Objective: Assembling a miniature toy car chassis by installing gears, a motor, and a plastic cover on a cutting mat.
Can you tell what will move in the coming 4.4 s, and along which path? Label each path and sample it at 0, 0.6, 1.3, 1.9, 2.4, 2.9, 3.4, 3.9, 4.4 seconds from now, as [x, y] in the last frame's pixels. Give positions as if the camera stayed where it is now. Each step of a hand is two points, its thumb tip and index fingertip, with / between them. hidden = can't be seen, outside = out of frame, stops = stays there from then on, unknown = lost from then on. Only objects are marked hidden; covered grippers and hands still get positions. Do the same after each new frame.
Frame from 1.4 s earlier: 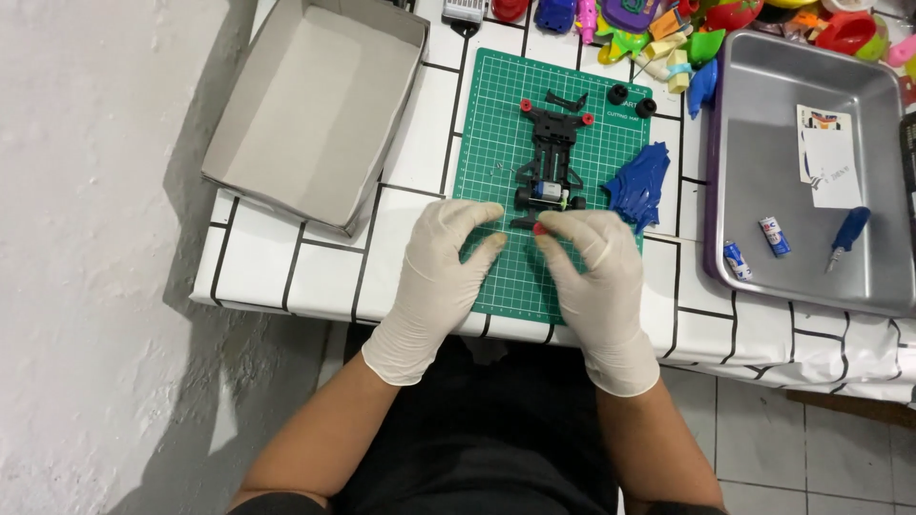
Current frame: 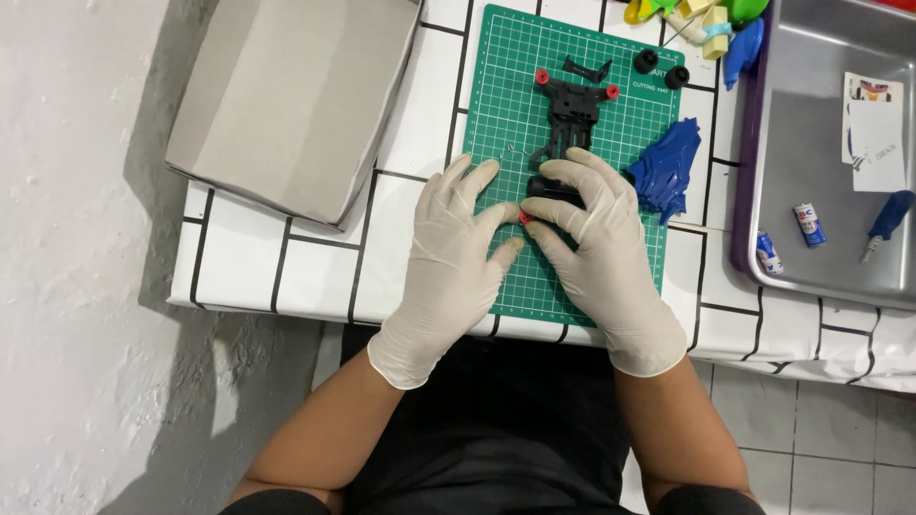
left hand: [520, 240]/[515, 216] [520, 234]/[516, 215] [520, 237]/[517, 214] [519, 239]/[515, 215] [523, 243]/[516, 216] [527, 237]/[518, 215] [523, 221]/[515, 212] [523, 222]/[516, 213] [518, 213]/[521, 218]
right hand: [526, 221]/[525, 205] [533, 216]/[536, 216] [527, 215]/[533, 214] [531, 210]/[527, 199] [531, 208]/[527, 195] [529, 212]/[527, 200] [536, 214]/[530, 200] [532, 219]/[529, 208] [538, 225]/[551, 218]

